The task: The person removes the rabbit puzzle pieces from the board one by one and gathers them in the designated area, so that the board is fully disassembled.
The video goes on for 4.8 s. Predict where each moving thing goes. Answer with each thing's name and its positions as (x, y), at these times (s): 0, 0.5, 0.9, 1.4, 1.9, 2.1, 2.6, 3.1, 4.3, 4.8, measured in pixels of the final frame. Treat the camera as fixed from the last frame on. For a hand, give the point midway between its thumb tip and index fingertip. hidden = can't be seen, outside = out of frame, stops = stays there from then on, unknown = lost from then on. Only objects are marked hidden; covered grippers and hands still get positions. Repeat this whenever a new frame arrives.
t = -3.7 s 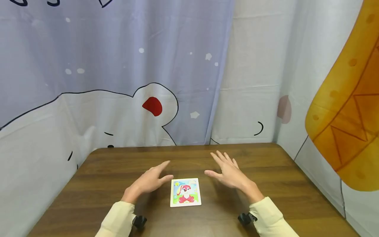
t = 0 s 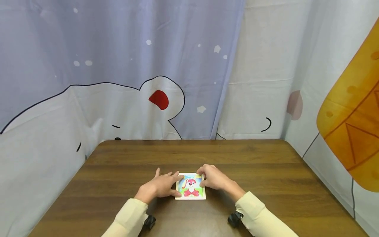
blue and yellow corner puzzle piece: (198, 177) (198, 177) (198, 177) (198, 177) (198, 176) (197, 176) (197, 176) (212, 171) (240, 179) (240, 179)
right hand: (197, 179) (197, 179) (196, 179) (195, 178) (196, 178) (196, 177) (195, 176) (210, 168) (237, 178) (236, 178)

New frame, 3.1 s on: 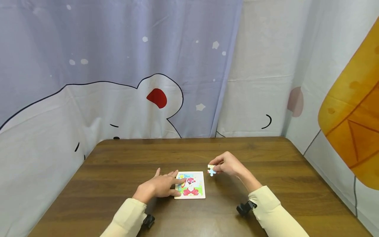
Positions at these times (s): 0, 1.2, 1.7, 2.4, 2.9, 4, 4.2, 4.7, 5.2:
blue and yellow corner puzzle piece: (211, 170) (240, 178) stops
right hand: (209, 167) (237, 177) (236, 177) (237, 176) (237, 173) (203, 173) (196, 174) (192, 175) (191, 174)

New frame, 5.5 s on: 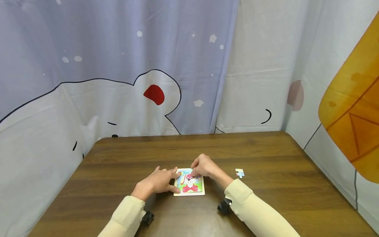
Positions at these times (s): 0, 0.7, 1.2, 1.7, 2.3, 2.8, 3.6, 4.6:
blue and red edge puzzle piece: (188, 172) (188, 172) (188, 172) (188, 172) (189, 171) (196, 170) (223, 165) (228, 169)
right hand: (189, 172) (189, 173) (190, 173) (189, 172) (189, 171) (196, 169) (221, 164) (226, 170)

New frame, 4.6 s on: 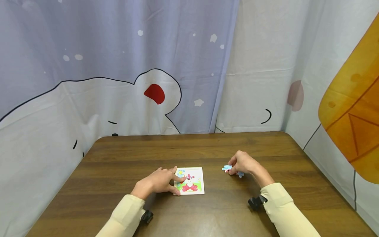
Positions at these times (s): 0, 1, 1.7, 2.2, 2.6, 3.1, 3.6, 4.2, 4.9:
right hand: (226, 170) (228, 171) (226, 163) (222, 162) (205, 166) (190, 167) (183, 166) (182, 165) (179, 169)

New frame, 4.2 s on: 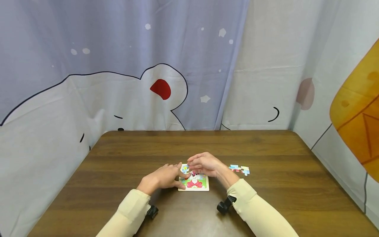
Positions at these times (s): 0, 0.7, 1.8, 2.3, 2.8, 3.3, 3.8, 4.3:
blue corner puzzle piece with sun: (185, 169) (185, 168) (200, 165) (220, 162) (223, 164) stops
right hand: (188, 162) (184, 166) (199, 161) (219, 160) (222, 164) stops

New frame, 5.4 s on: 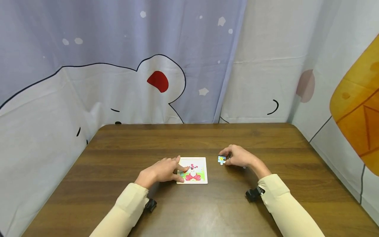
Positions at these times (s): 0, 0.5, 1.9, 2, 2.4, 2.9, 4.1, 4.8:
right hand: (220, 159) (221, 158) (216, 152) (214, 152) (204, 153) (198, 159) (197, 167) (195, 166)

